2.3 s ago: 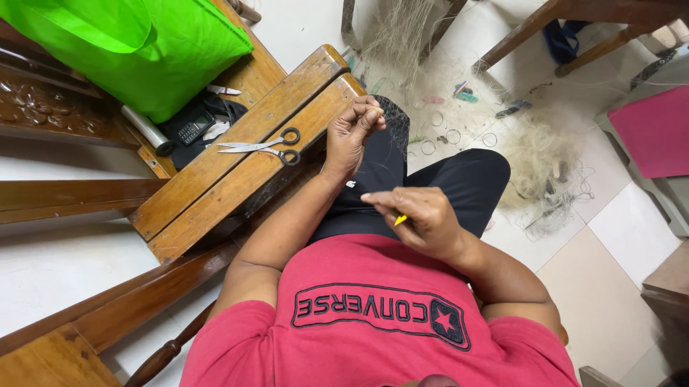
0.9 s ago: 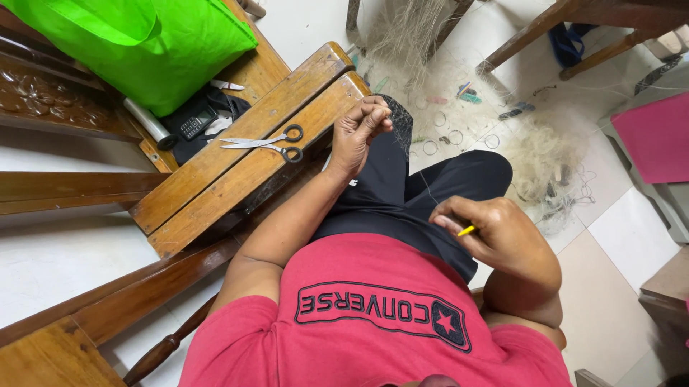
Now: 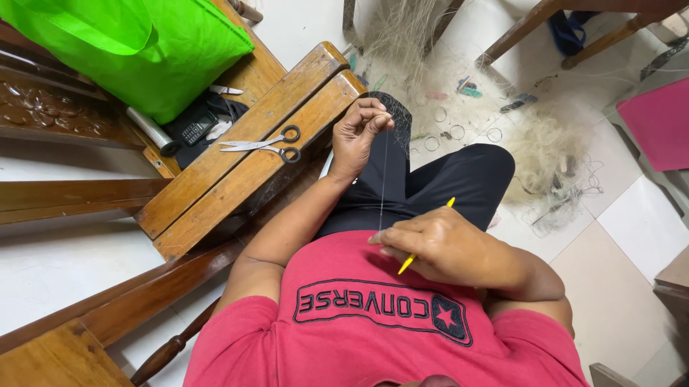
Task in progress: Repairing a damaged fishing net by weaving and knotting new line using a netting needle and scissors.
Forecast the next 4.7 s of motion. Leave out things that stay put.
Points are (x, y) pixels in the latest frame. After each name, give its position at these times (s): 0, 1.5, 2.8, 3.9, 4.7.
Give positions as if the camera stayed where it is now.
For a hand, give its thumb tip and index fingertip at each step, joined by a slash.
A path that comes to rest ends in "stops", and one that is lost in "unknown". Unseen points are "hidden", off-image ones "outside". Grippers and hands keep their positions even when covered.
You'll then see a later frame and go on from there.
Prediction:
yellow netting needle: (426, 235) (448, 110) (466, 166) (424, 255) (439, 134)
translucent fishing net: (395, 91) (407, 86) (408, 86) (406, 95) (396, 81)
left hand: (385, 116)/(388, 113) (402, 122)/(404, 118) (402, 118)/(403, 116) (395, 122)/(397, 118) (374, 110)/(397, 122)
right hand: (382, 252)/(376, 244) (429, 95)/(434, 70) (445, 167)/(445, 149) (394, 272)/(366, 277) (419, 113)/(415, 96)

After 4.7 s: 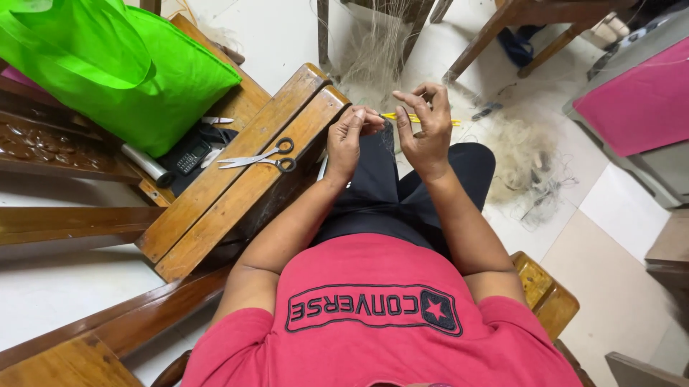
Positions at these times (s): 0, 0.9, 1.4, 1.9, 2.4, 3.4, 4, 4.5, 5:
yellow netting needle: (420, 119) (383, 118) (377, 130) (439, 199) (427, 230) (411, 128) (404, 123) (374, 133) (427, 136)
translucent fishing net: (377, 84) (361, 86) (361, 90) (364, 95) (375, 93) (362, 94) stops
left hand: (361, 111)/(382, 119) (364, 117)/(386, 122) (368, 119)/(382, 125) (366, 118)/(387, 124) (388, 115)/(392, 116) (364, 128)/(366, 135) (359, 122)/(362, 129) (369, 132)/(370, 140) (379, 139)/(377, 141)
right hand: (401, 104)/(395, 89) (391, 107)/(380, 93) (373, 130)/(377, 126) (420, 203)/(421, 182) (400, 209)/(394, 206) (395, 126)/(390, 118) (382, 126)/(386, 117) (368, 132)/(367, 129) (413, 146)/(415, 125)

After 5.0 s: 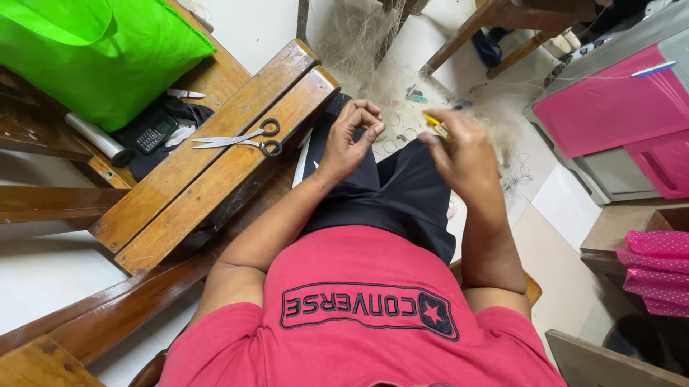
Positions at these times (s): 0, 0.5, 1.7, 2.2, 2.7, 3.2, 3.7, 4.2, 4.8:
yellow netting needle: (437, 126) (485, 111) (480, 118) (495, 105) (438, 12) (382, 60) (376, 57) (371, 50) (475, 54)
translucent fishing net: (364, 73) (364, 59) (371, 61) (354, 54) (360, 48) (360, 44) (356, 45) (363, 44) (355, 52)
left hand: (383, 125)/(380, 128) (378, 120)/(373, 99) (371, 103)/(351, 44) (354, 91)/(314, 24) (352, 79)/(350, 75) (344, 72)/(345, 76) (339, 69)/(342, 74) (363, 91)/(363, 79) (354, 93)/(309, 44)
right hand: (422, 135)/(425, 113) (455, 109)/(451, 104) (438, 114)/(439, 107) (470, 91)/(465, 91) (440, 18)/(412, 11) (375, 46)/(375, 44) (369, 43)/(375, 37) (351, 46)/(352, 36) (504, 46)/(506, 40)

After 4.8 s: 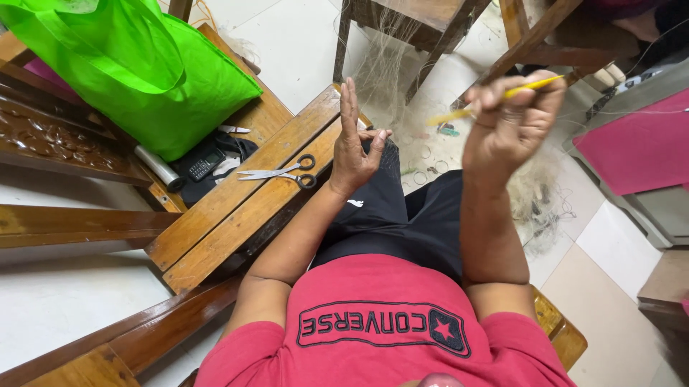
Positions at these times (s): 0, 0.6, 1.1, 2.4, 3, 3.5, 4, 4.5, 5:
yellow netting needle: (497, 98) (464, 184) (421, 207) (393, 105) (433, 125) (428, 79) (383, 190) (396, 209) (509, 149)
left hand: (384, 130)/(344, 88) (377, 127)/(369, 98) (391, 126)/(387, 132) (375, 103)/(371, 113) (368, 102)/(369, 100) (363, 107)/(364, 83) (356, 104)/(364, 82) (362, 109)/(368, 83) (382, 114)/(383, 101)
right hand: (526, 91)/(527, 85) (448, 186)/(441, 176) (402, 211)/(382, 195) (385, 104)/(388, 99) (411, 142)/(406, 139) (396, 83)/(390, 84) (359, 195)/(340, 177) (364, 208)/(352, 197) (472, 129)/(465, 121)

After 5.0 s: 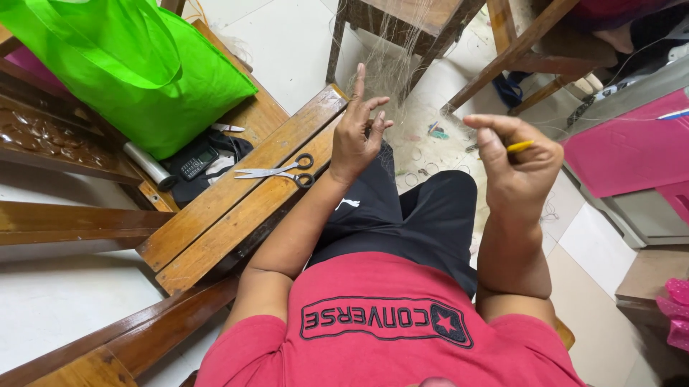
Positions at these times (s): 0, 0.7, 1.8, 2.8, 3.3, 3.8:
yellow netting needle: (517, 147) (488, 138) (398, 176) (434, 208) (427, 203) (472, 64)
translucent fishing net: (390, 88) (398, 88) (419, 89) (398, 86) (391, 80) (391, 77)
left hand: (385, 112)/(387, 99) (397, 113)/(396, 91) (396, 121)/(433, 83) (386, 108)/(383, 63) (386, 108)/(383, 87) (368, 92)/(364, 96)
right hand: (481, 127)/(473, 119) (453, 124)/(443, 118) (376, 174)/(366, 166) (408, 198)/(395, 189) (391, 203)/(379, 189) (432, 49)/(419, 39)

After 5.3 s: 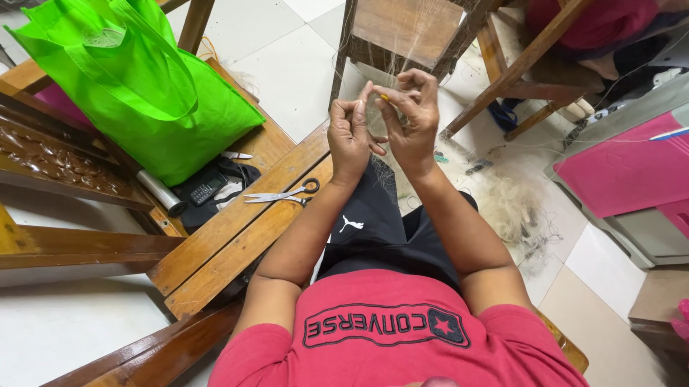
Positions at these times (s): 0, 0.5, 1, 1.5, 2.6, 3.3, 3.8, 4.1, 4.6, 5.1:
yellow netting needle: (388, 99) (468, 94) (452, 192) (416, 204) (410, 127) (404, 122) (385, 116) (423, 92) (548, 63) (530, 76)
left hand: (361, 104)/(361, 116) (361, 111)/(361, 87) (361, 115)/(364, 88) (378, 135)/(386, 131) (411, 157)/(385, 120) (336, 116)/(359, 119) (332, 116)/(359, 109) (371, 140)/(372, 109) (359, 133)/(359, 107) (349, 127)/(344, 96)
right hand: (378, 97)/(378, 85) (456, 90)/(450, 94) (428, 196)/(421, 188) (414, 201)/(378, 189) (410, 113)/(412, 113) (398, 110)/(404, 104) (377, 111)/(374, 107) (432, 82)/(433, 87) outside/(617, 12) (487, 82)/(495, 82)

